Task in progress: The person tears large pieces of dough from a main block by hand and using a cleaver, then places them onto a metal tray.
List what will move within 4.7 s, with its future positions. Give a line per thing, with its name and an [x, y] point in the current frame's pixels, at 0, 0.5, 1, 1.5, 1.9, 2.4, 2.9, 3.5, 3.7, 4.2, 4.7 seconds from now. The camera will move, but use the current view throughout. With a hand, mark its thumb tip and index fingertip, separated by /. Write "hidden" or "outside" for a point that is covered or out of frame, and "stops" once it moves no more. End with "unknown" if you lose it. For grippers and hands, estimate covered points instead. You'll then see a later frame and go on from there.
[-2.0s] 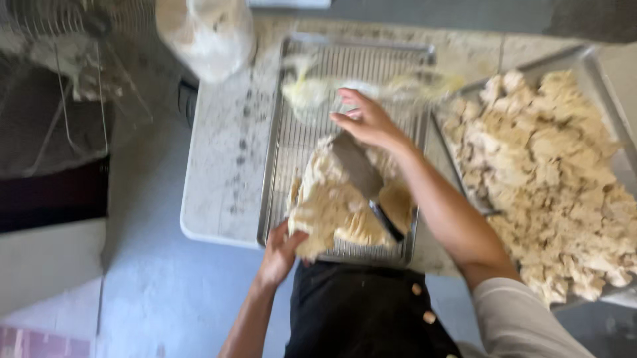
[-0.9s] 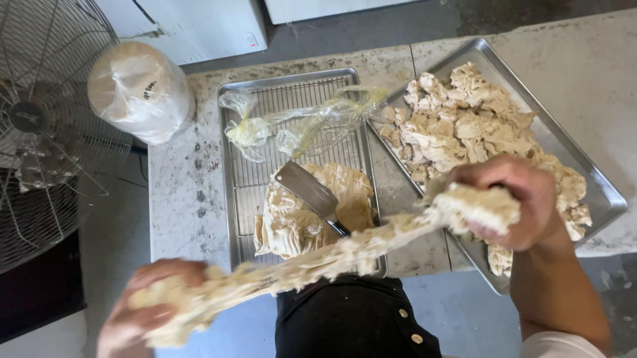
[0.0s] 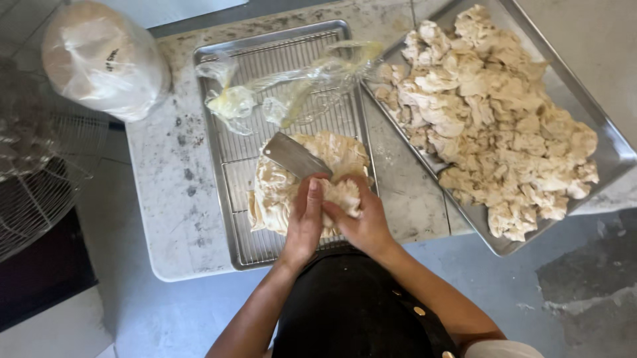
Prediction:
steel cleaver with black handle: [302, 161] [302, 161] [302, 161] [302, 161] [302, 161] [286, 171] [300, 161] [272, 205] [236, 213] [332, 195] [300, 215]
large block of dough: [307, 182] [307, 182] [307, 182] [307, 182] [307, 182] [299, 180] [279, 180] [294, 180] [301, 169] [307, 163] [313, 164]
ragged piece of dough: [340, 197] [320, 219] [504, 167] hidden hidden hidden hidden hidden hidden hidden hidden
small lump of dough: hidden hidden [325, 177] [496, 172] hidden hidden hidden hidden hidden hidden hidden
left hand: [317, 181]/[331, 175] [309, 177]/[319, 183] [309, 154]/[325, 156] [386, 195]/[394, 188] [297, 209]/[264, 187] [290, 214]/[273, 188] [298, 200]/[291, 187] [307, 215]/[301, 218] [309, 216]/[303, 221] [308, 216]/[294, 219] [303, 209]/[290, 205]
right hand: [325, 207]/[338, 176] [320, 240]/[321, 218] [493, 166]/[511, 156] [471, 171]/[488, 154] [371, 181]/[368, 166] [323, 185]/[323, 155] [333, 160]/[338, 166] [310, 182]/[314, 174] [276, 190]/[275, 177] [372, 179]/[380, 169] [347, 195]/[355, 187]

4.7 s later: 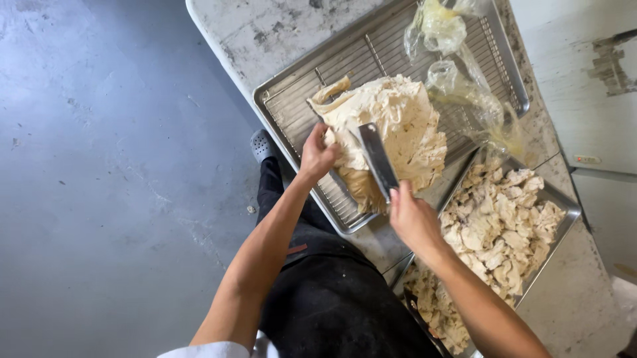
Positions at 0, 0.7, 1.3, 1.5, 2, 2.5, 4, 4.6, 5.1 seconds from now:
steel cleaver with black handle: [378, 164] [388, 159] [332, 132] [349, 146] [357, 165] [386, 174] [369, 159] [354, 152] [376, 189]
large block of dough: [383, 139] [389, 135] [390, 132] [381, 128] [391, 130] [389, 115] stops
thick chunk of dough: hidden hidden [327, 162] [322, 159] [322, 165] [323, 163] [335, 167] [339, 162] [330, 143]
left hand: [338, 146]/[334, 129] [356, 169]/[321, 141] [335, 179]/[324, 170] [341, 193]/[315, 157] [353, 191]/[347, 179] [364, 205]/[345, 185] [336, 148]/[332, 125] [338, 147]/[330, 135] [336, 142]/[309, 121]
right hand: [392, 194]/[395, 196] [399, 190]/[403, 188] [347, 161]/[352, 152] [367, 175]/[371, 175] [370, 192]/[376, 188] [401, 203]/[406, 207] [375, 192]/[379, 193] [364, 181]/[363, 191] [385, 216]/[391, 216]

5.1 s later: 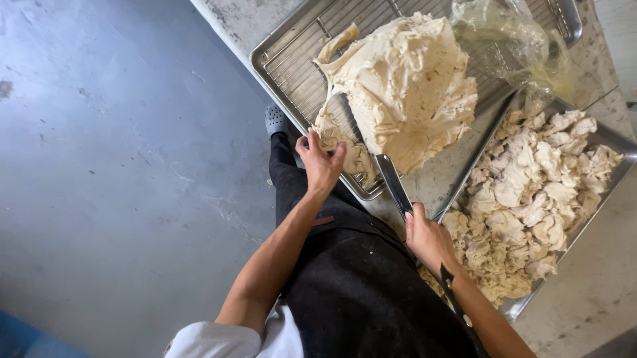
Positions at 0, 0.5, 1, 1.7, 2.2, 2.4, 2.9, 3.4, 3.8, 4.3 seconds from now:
steel cleaver with black handle: [395, 187] [412, 187] [521, 256] [501, 300] [476, 210] [416, 189] [354, 109] [349, 90] [356, 179] [483, 300]
large block of dough: [403, 89] [403, 89] [403, 89] [403, 89] [389, 119] [397, 114] [405, 109] [409, 114] stops
thick chunk of dough: [340, 142] [315, 173] [551, 154] [571, 219] stops
small scrap of dough: hidden hidden hidden hidden hidden hidden [336, 81] [332, 82] [310, 60] hidden
left hand: [343, 144]/[312, 126] [325, 193]/[323, 162] outside [476, 249]/[489, 244] [325, 117]/[331, 61] [335, 116]/[345, 61] [337, 100]/[337, 80] [323, 95]/[324, 82] [292, 97]/[315, 61] [449, 139]/[459, 118]
right hand: [408, 216]/[415, 214] [414, 215]/[420, 209] [498, 273]/[492, 274] [478, 313]/[475, 312] [455, 241]/[455, 238] [404, 222]/[404, 222] [344, 151]/[358, 145] [341, 143]/[359, 127] [349, 213]/[358, 208] [454, 308]/[447, 309]

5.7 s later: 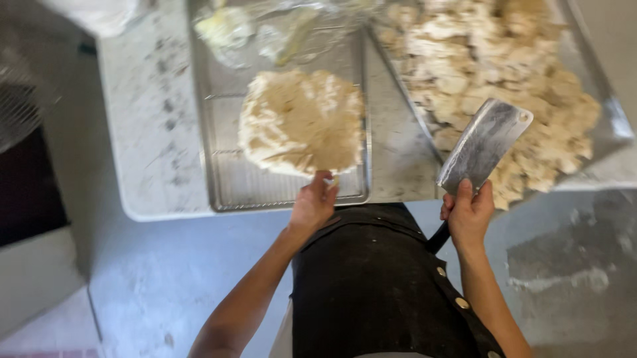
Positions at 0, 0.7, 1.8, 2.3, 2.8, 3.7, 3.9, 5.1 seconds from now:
steel cleaver with black handle: [482, 152] [524, 233] [392, 132] [357, 110] [364, 99] [345, 135] [354, 126] [351, 132]
large block of dough: [302, 122] [317, 136] [326, 134] [318, 134] stops
left hand: [336, 185]/[331, 177] [376, 127]/[373, 95] [320, 135]/[286, 100] [306, 129]/[282, 106] [298, 130]/[280, 112] [299, 137]/[285, 119] [298, 140]/[283, 123] [296, 137]/[280, 118]
right hand: [464, 179]/[464, 181] [534, 243]/[531, 245] [407, 154]/[413, 143] [377, 119]/[374, 104] [384, 102]/[386, 98] [364, 128]/[363, 123] [366, 114]/[369, 108] [370, 135]/[375, 127]

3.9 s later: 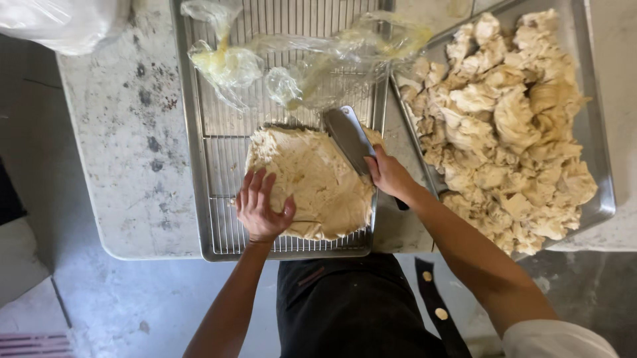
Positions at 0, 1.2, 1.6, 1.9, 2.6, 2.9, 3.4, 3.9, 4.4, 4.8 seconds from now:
steel cleaver with black handle: [352, 144] [347, 162] [346, 147] [351, 143] [367, 194] [359, 178] [412, 187] [404, 190] stops
large block of dough: [310, 182] [310, 182] [310, 182] [310, 182] [310, 182] [310, 182] [310, 182] [305, 183] [307, 186] [308, 202]
broad slab of dough: [360, 138] [360, 138] [360, 138] [360, 138] [360, 138] [360, 138] [360, 138] [346, 150] [336, 139] [348, 162]
left hand: [286, 191]/[272, 172] [284, 187]/[270, 167] [289, 181]/[276, 161] [286, 191]/[274, 172] [283, 203]/[268, 183] [284, 202]/[270, 182] [281, 202]/[262, 180] [314, 151]/[305, 123] [320, 141]/[298, 127] [289, 207]/[292, 148]
right hand: [367, 162]/[372, 154] [365, 201]/[373, 190] [360, 181]/[368, 169] [362, 163]/[368, 156] [376, 220]/[384, 213] [371, 217]/[378, 205] [415, 235]/[422, 214] [368, 174]/[385, 153] [344, 168]/[362, 142] [349, 189]/[361, 161]

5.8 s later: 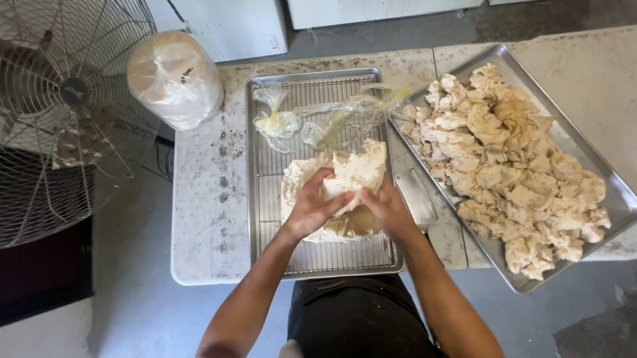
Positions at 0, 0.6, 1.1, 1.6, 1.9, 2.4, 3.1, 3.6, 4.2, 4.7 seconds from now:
large block of dough: [330, 201] [330, 201] [330, 201] [330, 201] [330, 201] [340, 186] [336, 191] [371, 190] stops
broad slab of dough: [355, 176] [384, 197] [470, 219] outside outside [499, 121] stops
small lump of dough: hidden hidden [407, 157] [520, 62] hidden hidden hidden hidden hidden hidden
strip of dough: hidden hidden hidden hidden hidden [355, 168] [411, 205] [465, 190] [444, 228] [442, 228]
left hand: [352, 195]/[343, 174] [374, 184]/[365, 167] [410, 127]/[398, 124] [542, 59]/[513, 55] [492, 160]/[498, 137] [306, 169]/[291, 158] [372, 205]/[361, 180] [456, 186]/[447, 178] [417, 170]/[422, 180] [444, 198]/[434, 208]
right hand: [369, 186]/[366, 166] [379, 207]/[392, 208] [511, 231]/[524, 209] outside outside [446, 162]/[452, 154] [405, 187]/[405, 186] [461, 200]/[463, 187] [450, 245]/[474, 236] [444, 244]/[455, 216]

